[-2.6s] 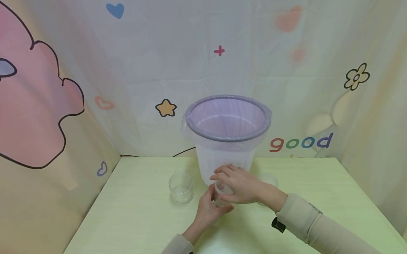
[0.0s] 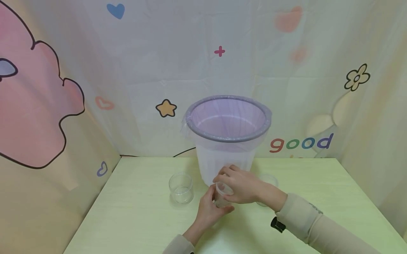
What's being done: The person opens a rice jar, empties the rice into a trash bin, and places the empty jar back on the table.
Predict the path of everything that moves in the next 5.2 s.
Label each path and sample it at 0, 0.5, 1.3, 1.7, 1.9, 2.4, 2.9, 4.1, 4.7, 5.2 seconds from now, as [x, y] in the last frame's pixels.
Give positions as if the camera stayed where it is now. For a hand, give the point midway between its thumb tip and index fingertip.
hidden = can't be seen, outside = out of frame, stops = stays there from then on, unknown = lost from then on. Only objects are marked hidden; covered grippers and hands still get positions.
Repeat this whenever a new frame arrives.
clear plastic rice jar: [222, 198] [221, 198] [223, 198] [223, 198] [222, 198] [220, 198] [217, 195] [202, 195] stops
clear round jar lid: [225, 188] [225, 189] [225, 185] [226, 186] [225, 188] [224, 186] [227, 183] [235, 198] [237, 203] [237, 203]
left hand: [228, 191] [227, 190] [229, 192] [228, 191] [228, 191] [226, 191] [222, 189] [208, 192] stops
right hand: [219, 185] [221, 186] [219, 183] [219, 185] [220, 186] [219, 184] [221, 180] [228, 194] [231, 199] [232, 200]

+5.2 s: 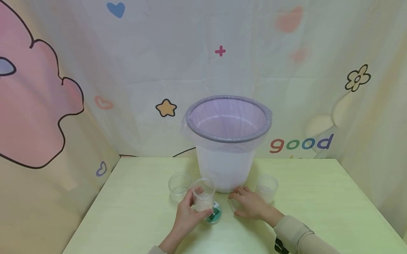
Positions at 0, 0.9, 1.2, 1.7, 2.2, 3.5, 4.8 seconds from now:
clear plastic rice jar: [203, 198] [203, 198] [204, 198] [203, 197] [202, 195] [180, 171] [162, 146]
left hand: [208, 195] [209, 195] [209, 196] [208, 195] [207, 192] [186, 173] [170, 149]
right hand: [232, 200] [231, 201] [231, 201] [231, 198] [232, 189] [265, 153] [275, 117]

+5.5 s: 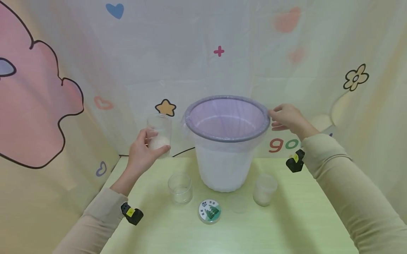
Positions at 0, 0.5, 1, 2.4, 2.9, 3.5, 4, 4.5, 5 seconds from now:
clear plastic rice jar: [159, 135] [159, 130] [164, 118] [188, 96] [196, 95] [201, 97] [205, 99] [207, 102] [208, 103]
left hand: [166, 139] [165, 133] [169, 122] [187, 101] [194, 100] [200, 101] [203, 102] stops

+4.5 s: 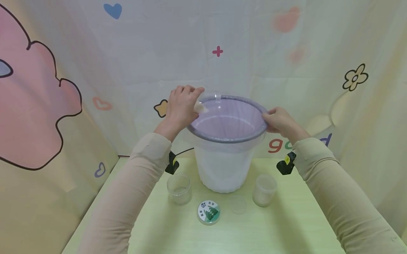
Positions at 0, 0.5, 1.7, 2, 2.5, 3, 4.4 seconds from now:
clear plastic rice jar: [205, 102] [207, 104] [207, 109] [207, 109] [209, 109] stops

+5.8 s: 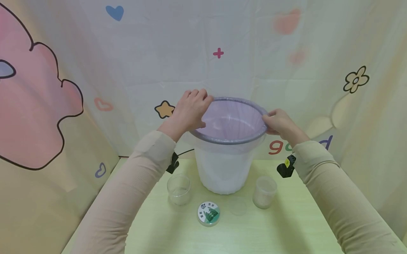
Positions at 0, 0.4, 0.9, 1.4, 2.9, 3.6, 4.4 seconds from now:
clear plastic rice jar: [214, 116] [217, 114] [217, 112] [212, 103] [204, 111] [204, 111] [206, 104]
left hand: [209, 114] [212, 113] [214, 107] [216, 103] [204, 99] [204, 99] [217, 103]

